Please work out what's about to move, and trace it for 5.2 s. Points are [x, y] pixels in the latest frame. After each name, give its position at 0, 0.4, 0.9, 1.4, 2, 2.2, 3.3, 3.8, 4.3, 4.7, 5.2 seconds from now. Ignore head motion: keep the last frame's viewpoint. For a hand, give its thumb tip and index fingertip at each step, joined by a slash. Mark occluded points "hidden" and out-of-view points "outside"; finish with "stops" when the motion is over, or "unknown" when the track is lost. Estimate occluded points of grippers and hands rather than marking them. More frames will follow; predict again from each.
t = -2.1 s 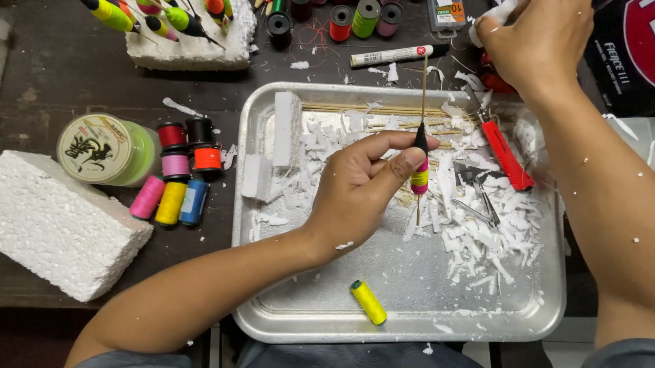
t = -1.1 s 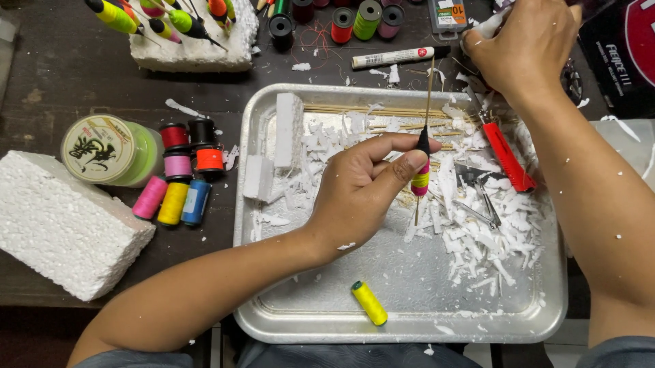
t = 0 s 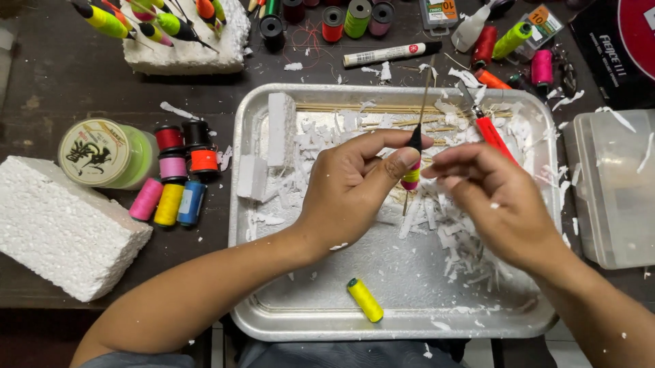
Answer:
pink, yellow and black fishing float: [412, 171] [411, 169] [428, 153] [430, 153] [427, 153] [435, 148] [442, 177] [440, 185] [440, 185] [437, 186] [441, 177]
left hand: [415, 155]/[426, 138] [410, 149]/[420, 138] [403, 150]/[408, 130] [391, 158]/[390, 151] [399, 164]/[398, 160] [400, 167]/[396, 164] [419, 180]/[429, 177] [421, 183]/[431, 180] [422, 183]/[431, 181] [414, 178]/[427, 178] [393, 157]/[406, 137]
right hand: [451, 182]/[435, 164] [411, 215]/[411, 205] [440, 200]/[442, 193] [449, 200]/[449, 195] [451, 198]/[450, 201] [457, 194]/[456, 195] [469, 217]/[463, 224] [469, 223]/[464, 233] [468, 223]/[464, 234] [464, 220]/[459, 223] [463, 210]/[460, 210]

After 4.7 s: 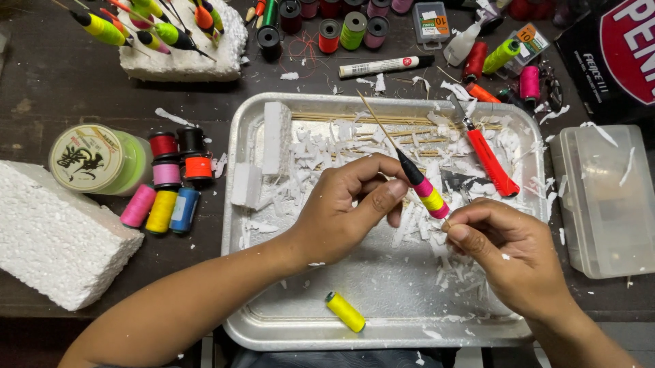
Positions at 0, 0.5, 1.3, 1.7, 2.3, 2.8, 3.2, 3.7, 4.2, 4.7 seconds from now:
pink, yellow and black fishing float: [428, 195] [431, 187] [386, 165] [374, 156] [382, 162] [381, 164] [378, 162] [374, 157] stops
left hand: [404, 188]/[417, 188] [384, 167]/[397, 147] [372, 153]/[376, 140] [358, 140]/[361, 133] [366, 143]/[373, 135] [366, 147]/[371, 139] [364, 145]/[369, 138] [362, 139]/[370, 133] stops
right hand: [453, 229]/[448, 232] [452, 219]/[450, 219] [502, 124]/[498, 129] [521, 89]/[520, 87] [498, 110]/[489, 102] [483, 80]/[469, 76] [426, 89]/[418, 99] [422, 78]/[415, 80] outside [505, 3]/[484, 5]

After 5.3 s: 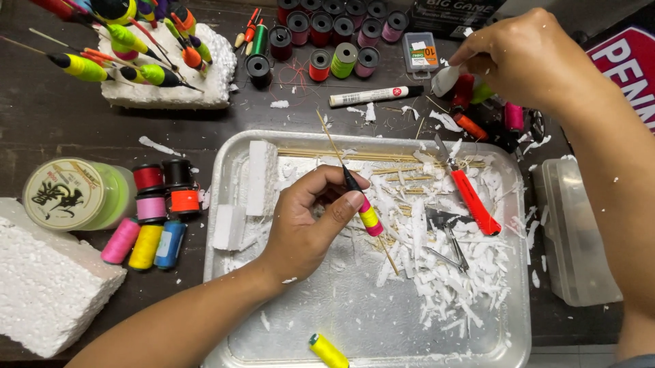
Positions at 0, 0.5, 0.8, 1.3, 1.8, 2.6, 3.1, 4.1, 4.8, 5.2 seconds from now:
pink, yellow and black fishing float: [366, 213] [369, 213] [369, 210] [366, 204] [352, 187] [369, 199] [382, 198] [425, 237] [390, 215] [386, 201]
metal nail clipper: [457, 251] [457, 251] [457, 251] [457, 251] [457, 251] [457, 251] [480, 272] hidden [437, 203] [420, 227]
left hand: [359, 198]/[364, 187] [361, 198]/[367, 187] [356, 198]/[365, 185] [349, 196]/[357, 183] [329, 185]/[335, 170] [351, 203]/[350, 183] [362, 216]/[356, 195] [384, 230]/[400, 226] [394, 245]/[395, 206] [389, 227]/[385, 183]
right hand: [479, 59]/[461, 61] [502, 78]/[465, 66] [481, 67]/[460, 62] [454, 75]/[458, 43] [533, 146]/[535, 144] [458, 251]/[456, 245] [495, 270]/[482, 257] [500, 176]/[476, 190] [417, 205]/[412, 177] [391, 238]/[394, 210]

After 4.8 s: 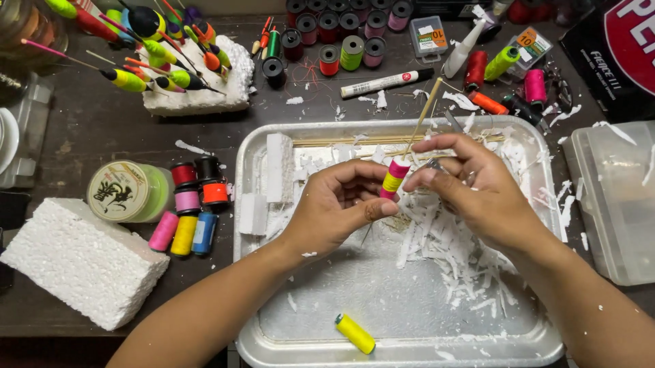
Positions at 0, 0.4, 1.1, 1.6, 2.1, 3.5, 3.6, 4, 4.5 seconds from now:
pink, yellow and black fishing float: [391, 185] [386, 171] [391, 168] [403, 179] [391, 163] [398, 171] stops
metal nail clipper: [437, 170] [420, 193] [454, 242] [440, 252] [488, 179] [423, 196] stops
left hand: [396, 211]/[396, 176] [390, 195]/[384, 155] [390, 197]/[389, 186] [389, 210]/[400, 202] [383, 192]/[384, 188] [387, 201]/[391, 194] stops
right hand: [419, 175]/[414, 150] [396, 209]/[399, 183] [397, 223]/[415, 212] [389, 231]/[399, 223] [502, 198]/[485, 168] [405, 248]/[451, 203] [405, 248]/[460, 202] [403, 249]/[438, 209] [406, 242]/[456, 201]

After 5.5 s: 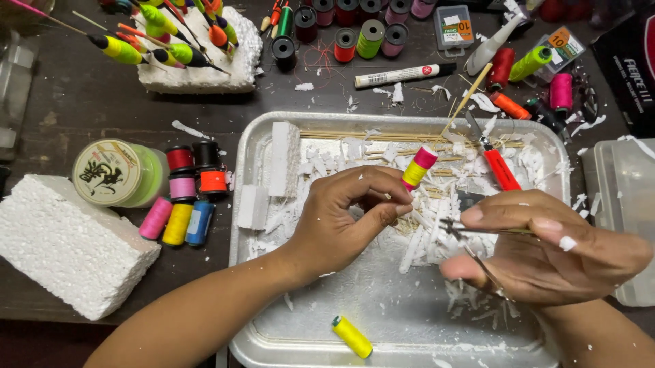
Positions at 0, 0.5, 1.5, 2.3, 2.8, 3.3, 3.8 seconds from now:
pink, yellow and black fishing float: [413, 176] [368, 154] [385, 157] [424, 141] [408, 144] [405, 136] [378, 164]
metal nail clipper: [481, 233] [418, 288] [401, 291] stops
left hand: [403, 207]/[407, 203] [391, 186]/[374, 148] [391, 179]/[408, 161] [348, 186]/[337, 204] [313, 138]/[340, 179] [332, 148]/[346, 143] [385, 186]/[391, 154]
right hand: [444, 270]/[514, 210] [409, 326]/[394, 277] [410, 219]/[396, 189] [424, 208]/[427, 206] [421, 219]/[436, 208] [419, 214]/[429, 204] [405, 229]/[413, 221]

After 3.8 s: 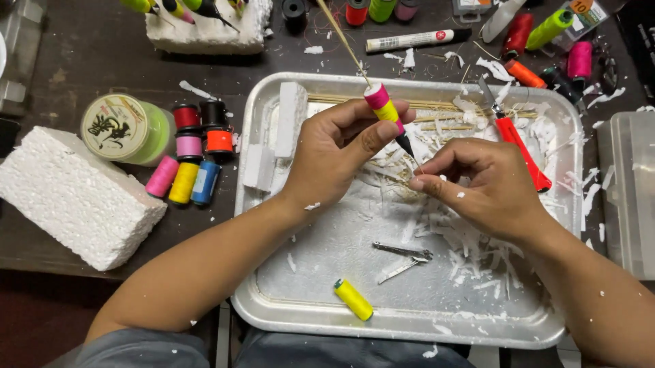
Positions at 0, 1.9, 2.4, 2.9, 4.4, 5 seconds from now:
pink, yellow and black fishing float: [388, 116] [366, 100] [377, 99] [378, 105] [389, 111] [389, 111]
yellow thread spool with green core: [353, 300] hidden hidden outside [600, 120] [600, 120]
left hand: [395, 131]/[402, 103] [376, 104]/[377, 102] [382, 102]/[394, 99] [383, 114]/[390, 109] [394, 122]/[394, 122] [393, 122]/[394, 122]

